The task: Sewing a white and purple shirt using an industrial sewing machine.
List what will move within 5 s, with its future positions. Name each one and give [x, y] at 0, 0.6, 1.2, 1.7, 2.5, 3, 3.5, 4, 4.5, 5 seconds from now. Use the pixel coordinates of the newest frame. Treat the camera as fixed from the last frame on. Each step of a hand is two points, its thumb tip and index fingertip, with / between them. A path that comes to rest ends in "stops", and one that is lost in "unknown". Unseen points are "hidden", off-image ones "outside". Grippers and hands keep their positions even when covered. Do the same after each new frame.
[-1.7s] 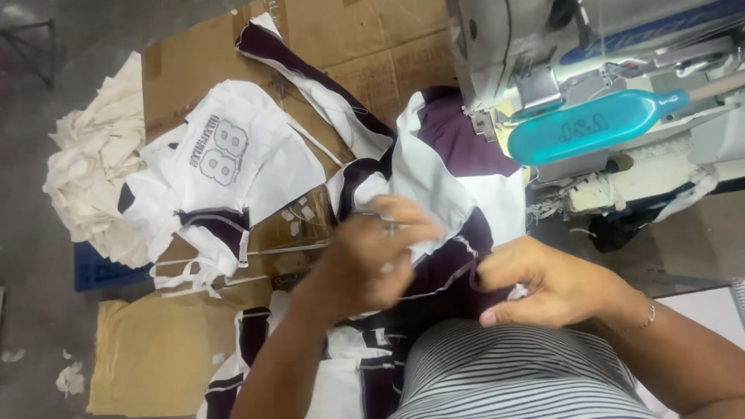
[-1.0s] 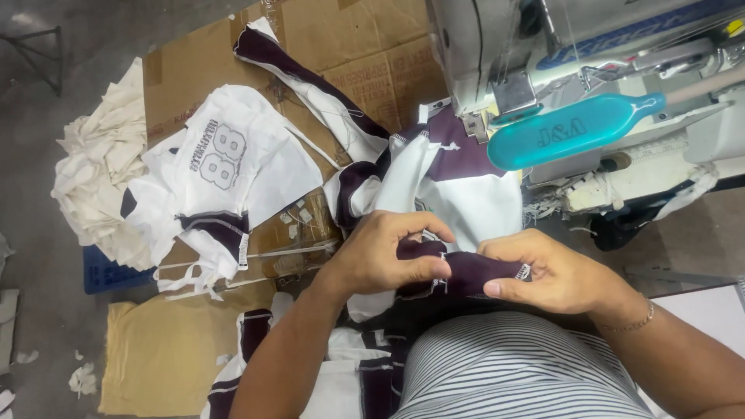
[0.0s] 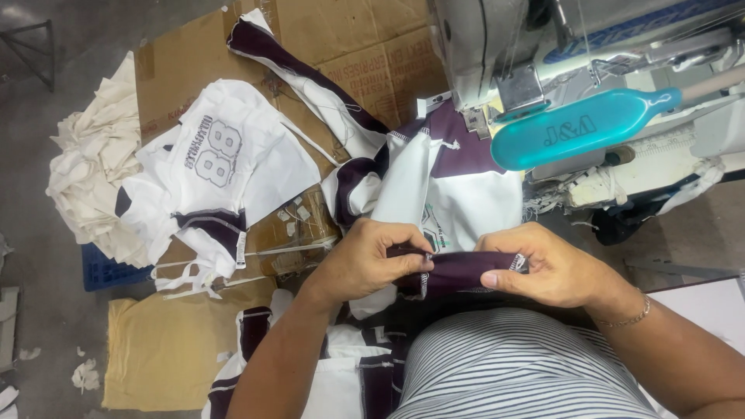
white and purple shirt: [426, 198] [426, 199] [422, 198] [341, 210] [318, 211] [319, 237] [317, 243] [319, 254] [310, 232] [269, 204]
left hand: [433, 262]/[433, 255] [413, 251]/[420, 257] [409, 273]/[400, 252] [82, 340]/[128, 327] outside/[51, 175] outside/[25, 228] outside/[51, 268] outside/[54, 307] outside/[1, 231] outside
right hand: [481, 273]/[487, 280] [479, 251]/[474, 256] [477, 266]/[451, 275] [548, 138]/[517, 148] [486, 157]/[506, 153] [494, 144]/[503, 132] [466, 148]/[501, 147] [484, 135]/[501, 140] [486, 141]/[500, 135] [490, 151]/[498, 140]

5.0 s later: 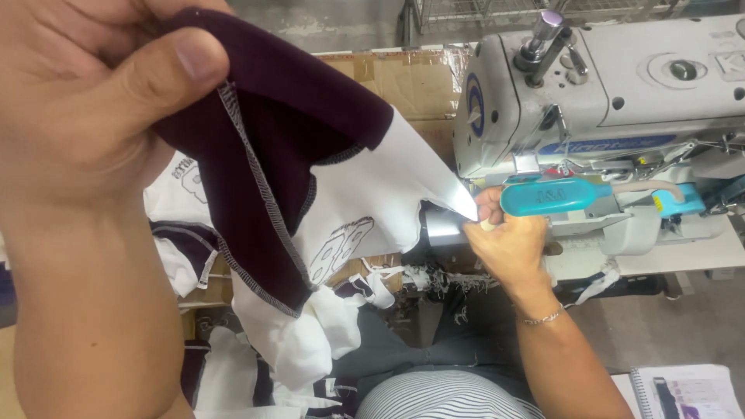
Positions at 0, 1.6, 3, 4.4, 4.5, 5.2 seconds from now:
white and purple shirt: [332, 204] [330, 199] [375, 219] [370, 219] [375, 217] [389, 221]
right hand: [473, 219]/[480, 212] [455, 233]/[446, 224] [448, 268]/[448, 274] [471, 302]/[440, 275] [460, 288]/[448, 241] [454, 285]/[451, 281]

